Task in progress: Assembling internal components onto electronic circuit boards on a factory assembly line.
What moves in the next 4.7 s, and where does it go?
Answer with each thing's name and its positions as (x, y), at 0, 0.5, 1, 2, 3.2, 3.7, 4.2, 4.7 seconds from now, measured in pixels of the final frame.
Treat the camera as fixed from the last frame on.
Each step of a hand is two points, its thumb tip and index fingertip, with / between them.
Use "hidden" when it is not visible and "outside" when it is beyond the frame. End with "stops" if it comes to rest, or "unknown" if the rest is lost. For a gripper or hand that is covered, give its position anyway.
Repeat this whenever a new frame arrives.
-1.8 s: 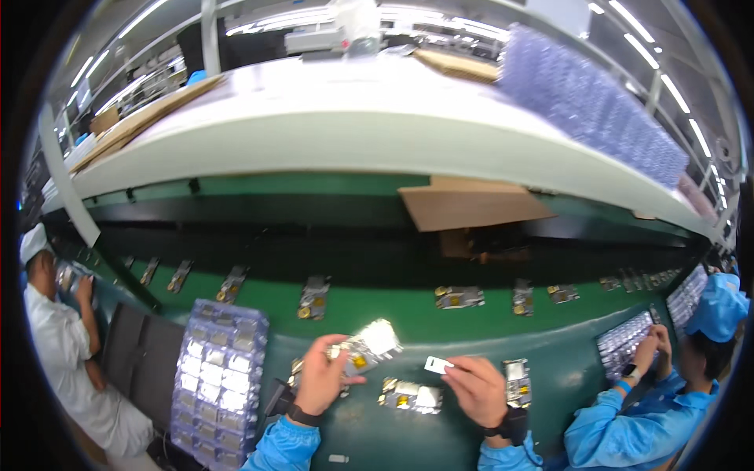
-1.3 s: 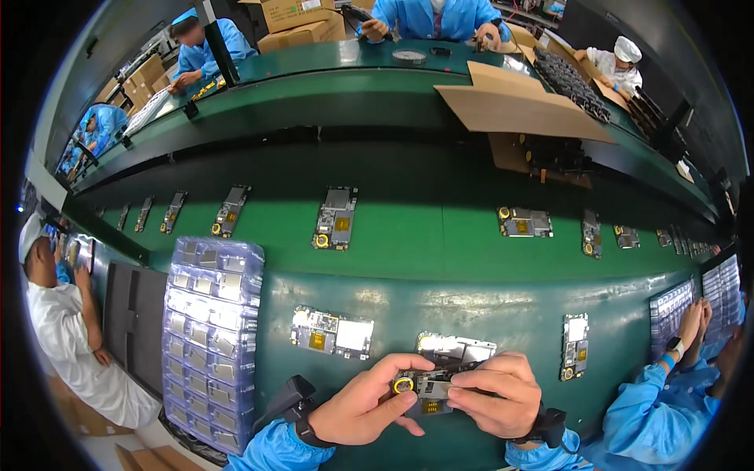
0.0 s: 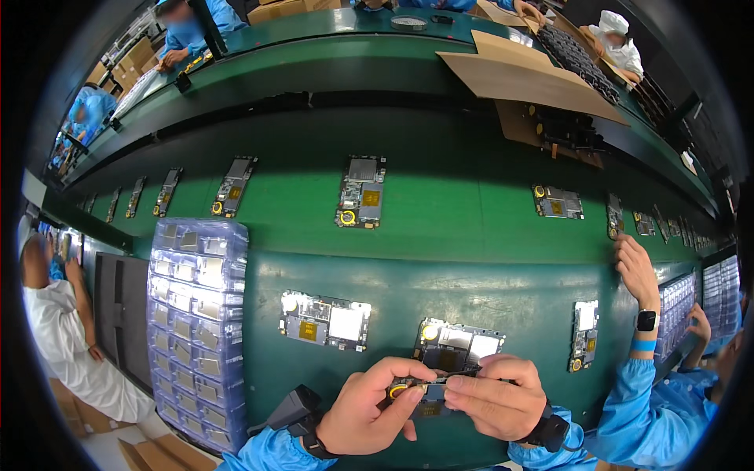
circuit board with yellow ring: (430, 387) (436, 380) (444, 370) (429, 371) (393, 215) (427, 190) stops
small metal shield cover: (435, 391) (439, 378) (434, 376) (425, 370) (389, 204) (424, 181) stops
left hand: (419, 392)/(427, 370) (421, 390)/(428, 369) (434, 387)/(434, 377) (429, 383)/(431, 366) (342, 324)/(313, 283) (436, 412)/(427, 412) (437, 421)/(431, 417) (442, 407)/(431, 403)
right hand: (457, 397)/(450, 393) (451, 385)/(456, 369) (444, 388)/(445, 374) (450, 390)/(447, 364) (404, 261)/(389, 216) (250, 290)/(245, 270) (239, 308)/(243, 301) (449, 405)/(456, 395)

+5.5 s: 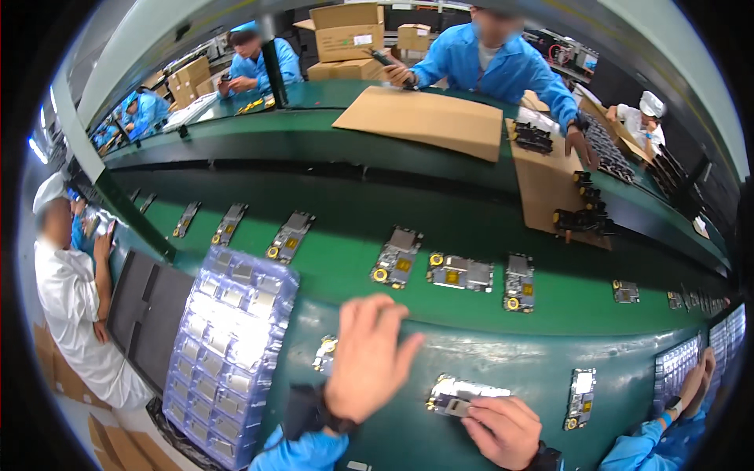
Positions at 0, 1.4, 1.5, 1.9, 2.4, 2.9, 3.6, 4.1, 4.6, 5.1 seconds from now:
circuit board with yellow ring: (461, 273) (521, 360) (521, 360) (525, 348) (497, 309) (527, 328) (569, 340) (568, 324) (562, 308) (541, 302)
small metal shield cover: (457, 264) (516, 351) (516, 351) (521, 341) (492, 302) (523, 324) (568, 337) (567, 321) (560, 303) (539, 292)
small metal shield cover: (454, 405) (553, 406) (550, 408) (553, 399) (432, 450) (456, 448) (491, 442) (483, 441) (490, 435) (496, 430)
left hand: (417, 342)/(403, 310) (486, 369)/(513, 322) (483, 369)/(512, 321) (490, 363)/(511, 319) (474, 328)/(473, 287) (504, 351)/(505, 314) (548, 357)/(557, 331) (544, 345)/(554, 316) (530, 323)/(530, 292) (512, 294)/(506, 270)
right hand: (469, 423)/(477, 414) (539, 423)/(555, 407) (538, 422)/(555, 407) (536, 413)/(554, 402) (446, 457)/(455, 451) (474, 458)/(487, 451) (489, 457)/(508, 443) (488, 453)/(503, 443) (548, 428)/(565, 414) (495, 440)/(513, 433)

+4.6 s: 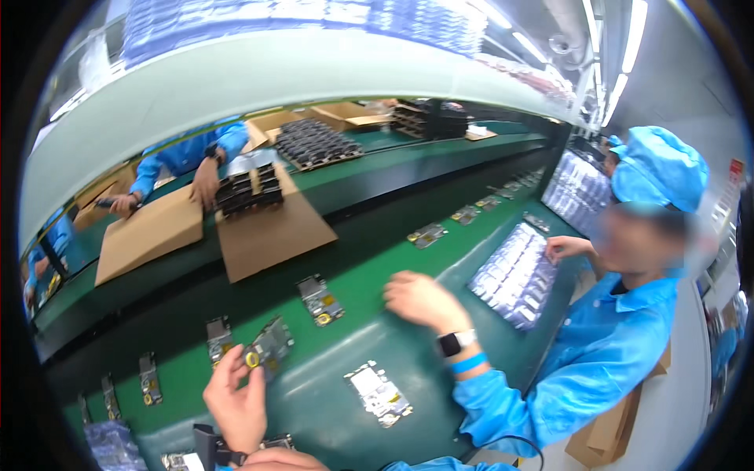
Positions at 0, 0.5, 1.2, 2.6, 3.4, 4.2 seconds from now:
circuit board with yellow ring: (270, 346) (269, 347) (299, 321) (213, 364) stops
circuit board with yellow ring: (219, 341) (219, 341) (219, 341) (242, 458) (232, 470) outside
small metal shield cover: (265, 343) (262, 340) (293, 316) (209, 362) stops
small metal shield cover: outside (249, 469) (256, 464) outside outside outside
left hand: (261, 369)/(243, 346) (254, 348)/(244, 330) (292, 318)/(280, 307) outside/(244, 445) outside/(244, 453) outside/(252, 458)
right hand: (267, 461)/(264, 448) outside/(260, 470) outside/(272, 465) outside outside outside

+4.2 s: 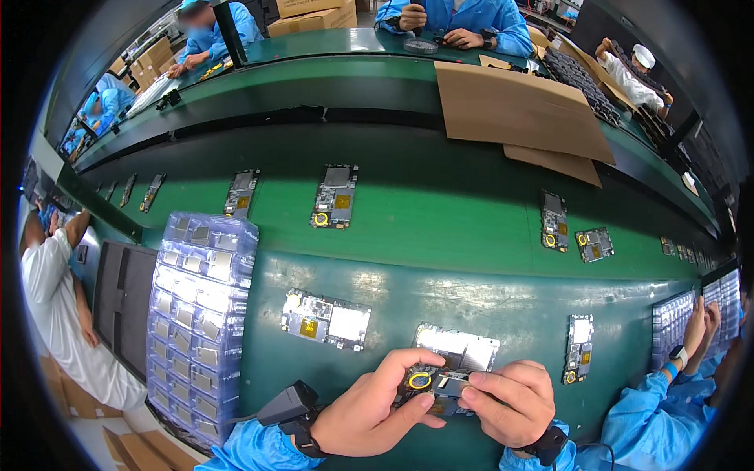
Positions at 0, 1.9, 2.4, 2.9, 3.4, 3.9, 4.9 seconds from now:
circuit board with yellow ring: (445, 384) (437, 383) (446, 383) (445, 378) (477, 332) (386, 190) (400, 197)
circuit board with yellow ring: (240, 194) (240, 194) (240, 194) (240, 194) (240, 194) (286, 188) (310, 306)
small metal shield cover: (450, 385) (434, 386) (443, 381) (442, 376) (477, 324) (383, 180) (398, 188)
left hand: (430, 400)/(442, 361) (422, 383)/(411, 364) (435, 388)/(425, 366) (432, 379)/(430, 357) (352, 233)/(314, 214) (303, 225)/(277, 211) (332, 324)/(327, 302)
right hand: (460, 402)/(465, 394) (445, 394)/(444, 386) (453, 392)/(458, 373) (452, 388)/(460, 369) (489, 333)/(498, 310) (400, 174)/(408, 161) (307, 376)/(293, 357)

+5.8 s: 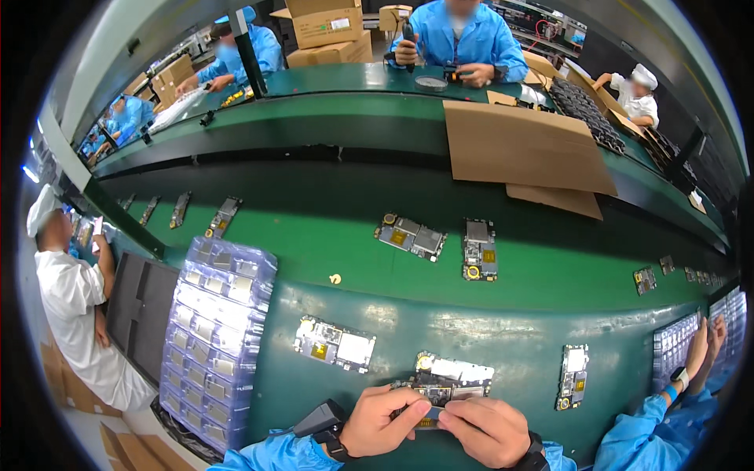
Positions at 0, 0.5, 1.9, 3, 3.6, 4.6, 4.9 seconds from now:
circuit board with yellow ring: (434, 398) (431, 410) (435, 412) (439, 413) (436, 415) (424, 411) (433, 409)
left hand: (427, 412)/(429, 402) (428, 428)/(431, 391) (426, 430)/(431, 398) (424, 428)/(428, 399) (422, 425)/(428, 399) (412, 414)/(411, 397) (418, 416)/(417, 394)
right hand: (454, 424)/(450, 417) (448, 426)/(447, 421) (447, 428)/(448, 421) (446, 432)/(445, 426) (446, 429)/(444, 422) (440, 421)/(442, 409) (436, 419)/(444, 402)

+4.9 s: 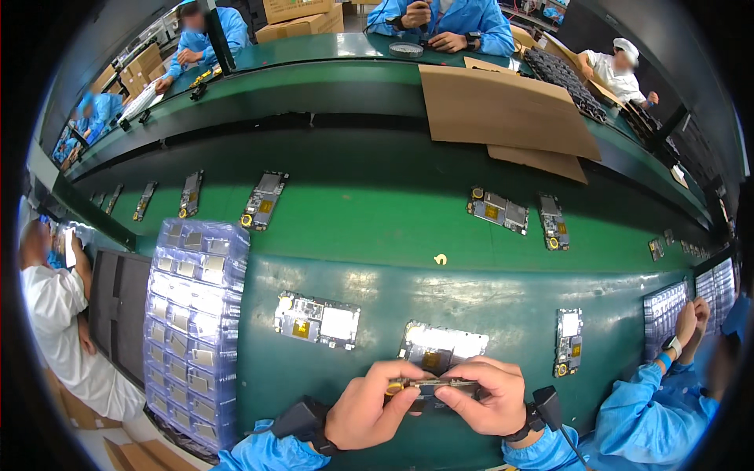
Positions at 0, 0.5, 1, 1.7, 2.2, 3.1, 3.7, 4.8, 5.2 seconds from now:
circuit board with yellow ring: (431, 385) (426, 300) (433, 203) stops
circuit board with yellow ring: (443, 347) (443, 347) (443, 347) (443, 347) (443, 347) (438, 359) (434, 383) (400, 300) (338, 190)
small metal shield cover: (429, 385) (426, 294) (435, 195) stops
small metal shield cover: hidden hidden hidden (286, 342) (374, 351) (485, 348) (488, 367) (497, 333) (481, 334)
left hand: (417, 394)/(415, 371) (367, 340)/(342, 304) (434, 354)/(437, 340) (386, 334)/(394, 314) (437, 383)/(456, 372) (409, 360)/(395, 333) (403, 379)/(382, 353) (377, 290)/(374, 278) (316, 170)/(314, 171)
right hand: (438, 396)/(445, 378) (436, 301)/(444, 285) (275, 281)/(273, 264) (295, 341)/(298, 325) (463, 396)/(454, 384) (490, 369)/(495, 349) (488, 389)/(496, 365) (499, 352)/(506, 334) (489, 353)/(491, 339)

